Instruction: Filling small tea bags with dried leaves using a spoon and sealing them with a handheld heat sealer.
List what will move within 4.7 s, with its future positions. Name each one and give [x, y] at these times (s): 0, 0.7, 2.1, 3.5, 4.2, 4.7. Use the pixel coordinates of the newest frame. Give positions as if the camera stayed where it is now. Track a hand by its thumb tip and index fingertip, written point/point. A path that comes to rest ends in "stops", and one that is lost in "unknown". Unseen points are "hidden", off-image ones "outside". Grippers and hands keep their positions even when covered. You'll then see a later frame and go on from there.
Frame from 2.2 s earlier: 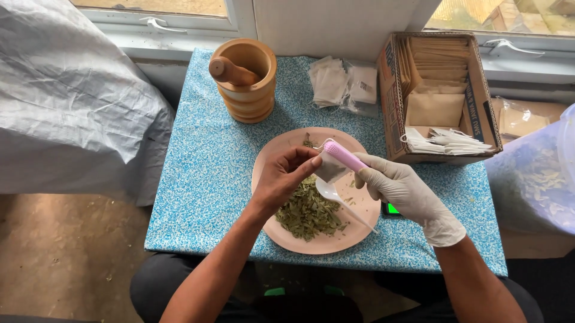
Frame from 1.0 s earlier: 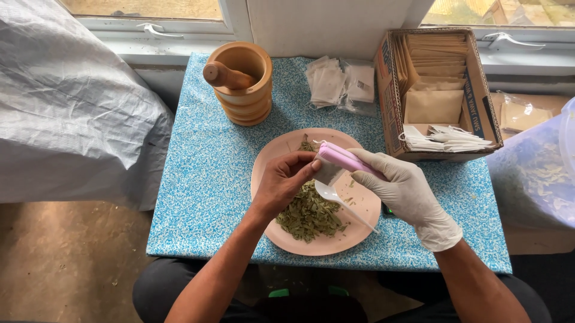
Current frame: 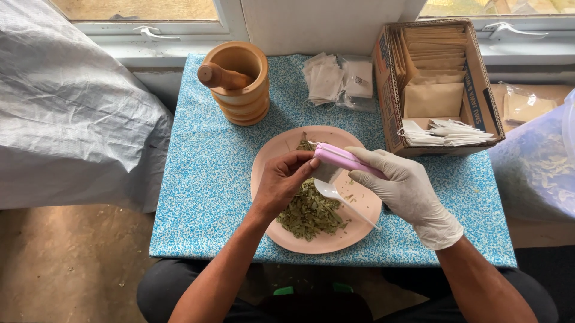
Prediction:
pink handheld heat sealer: [358, 166] [357, 166] [356, 168] [446, 184] [465, 192] [463, 194]
tea bag filled with leaves: [326, 171] [326, 172] [325, 174] [299, 151] [282, 144] [289, 146]
left hand: [317, 159]/[322, 154] [320, 161]/[323, 156] [320, 162]/[324, 159] [287, 155]/[293, 144] [270, 147]/[276, 141] [277, 150]/[282, 143]
right hand: [346, 174]/[348, 149] [348, 175]/[348, 150] [345, 174]/[345, 151] [431, 192]/[427, 170] [458, 201]/[468, 179] [450, 206]/[463, 179]

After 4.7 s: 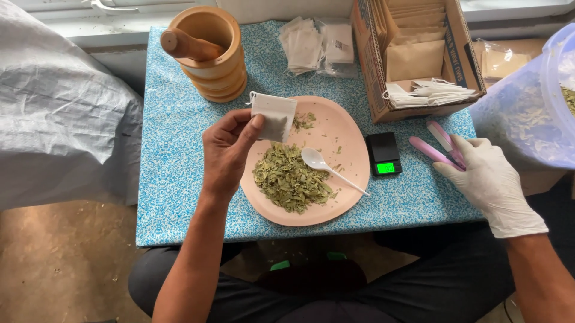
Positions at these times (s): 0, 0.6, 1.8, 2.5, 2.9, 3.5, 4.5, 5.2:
pink handheld heat sealer: [448, 153] [461, 156] stops
tea bag filled with leaves: [272, 118] [321, 163] [384, 83] [444, 65] [441, 67] [432, 90] hidden hidden
left hand: [261, 123]/[265, 115] [311, 168]/[316, 162] [288, 144]/[297, 134] [286, 143]/[293, 135] [283, 141]/[290, 134] [281, 141]/[288, 134] [278, 140]/[286, 135] [277, 138]/[284, 127]
right hand: [436, 167]/[448, 139] [329, 173]/[308, 114] [401, 66]/[393, 56] [463, 49]/[457, 45] [459, 49]/[453, 47] [447, 73]/[430, 74] [421, 83]/[432, 99] [420, 77]/[416, 83]

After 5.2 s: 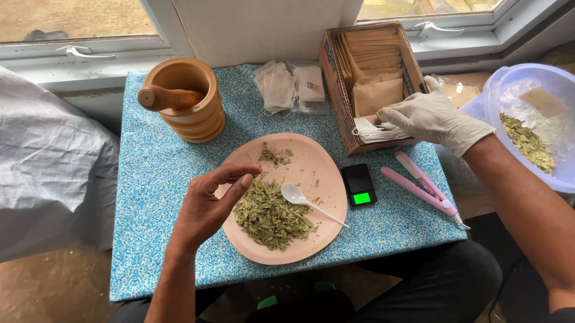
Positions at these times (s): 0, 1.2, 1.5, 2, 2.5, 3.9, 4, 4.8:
left hand: [251, 178]/[258, 167] [250, 178]/[258, 166] [252, 181]/[259, 173] [249, 179]/[257, 167] [249, 178]/[257, 166] [230, 189]/[234, 177] [231, 189]/[235, 176] [237, 191]/[233, 194]
right hand: [382, 111]/[380, 115] [377, 125]/[383, 119] [386, 123]/[382, 124] [395, 121]/[382, 113] [384, 99]/[384, 94] [309, 189]/[295, 185] [310, 190]/[297, 185] [315, 184]/[305, 180]

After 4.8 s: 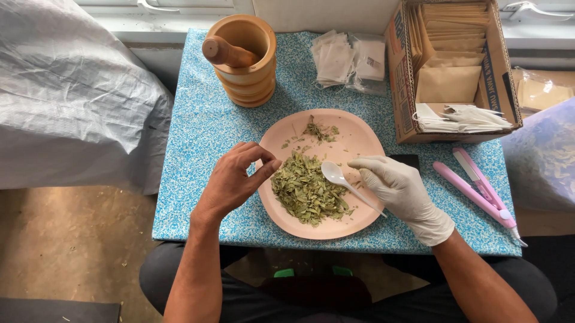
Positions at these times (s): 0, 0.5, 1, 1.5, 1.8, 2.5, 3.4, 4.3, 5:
empty white tea bag: hidden hidden hidden hidden hidden [317, 118] [317, 135] [322, 142] [319, 132]
left hand: [281, 161]/[277, 164] [275, 164]/[276, 161] [232, 144]/[229, 124] [262, 118]/[264, 115] [271, 110]/[273, 107] [325, 121]/[326, 97] [316, 124]/[316, 118] [322, 133]/[321, 130] [327, 146]/[327, 129]
right hand: [361, 168]/[351, 162] [355, 114]/[348, 107] [329, 82]/[335, 76] [333, 69]/[339, 73] [342, 33]/[339, 35] [321, 120]/[330, 118] [341, 118]/[333, 124] [329, 132]/[336, 147] [332, 133]/[335, 132]

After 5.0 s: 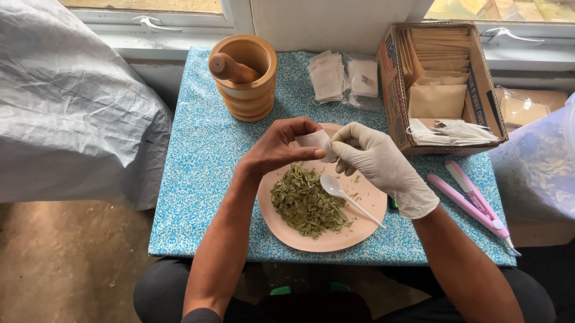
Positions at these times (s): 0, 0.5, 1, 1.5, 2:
left hand: [326, 159]/[325, 143] [319, 148]/[323, 146] [309, 138]/[320, 142] [318, 167]/[329, 127] [319, 155]/[333, 138]
right hand: [330, 147]/[332, 146] [326, 148]/[329, 144] [323, 158]/[322, 148] [336, 142]/[330, 141] [338, 144]/[316, 137]

